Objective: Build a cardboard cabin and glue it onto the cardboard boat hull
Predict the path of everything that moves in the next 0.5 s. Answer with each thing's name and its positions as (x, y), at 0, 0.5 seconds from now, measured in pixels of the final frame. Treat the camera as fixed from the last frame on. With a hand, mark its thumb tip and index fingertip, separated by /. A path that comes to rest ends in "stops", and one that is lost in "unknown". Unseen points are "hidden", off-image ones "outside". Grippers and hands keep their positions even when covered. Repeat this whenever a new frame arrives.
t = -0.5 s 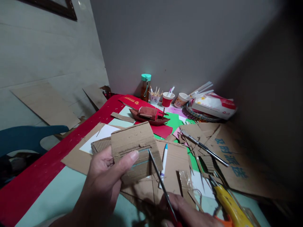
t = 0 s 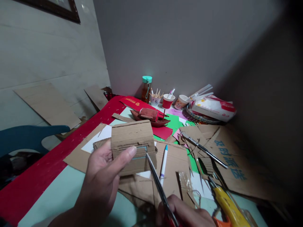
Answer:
cardboard piece with blue markings: (134, 148) (156, 176)
left hand: (137, 141)/(131, 123) (161, 168)/(159, 148)

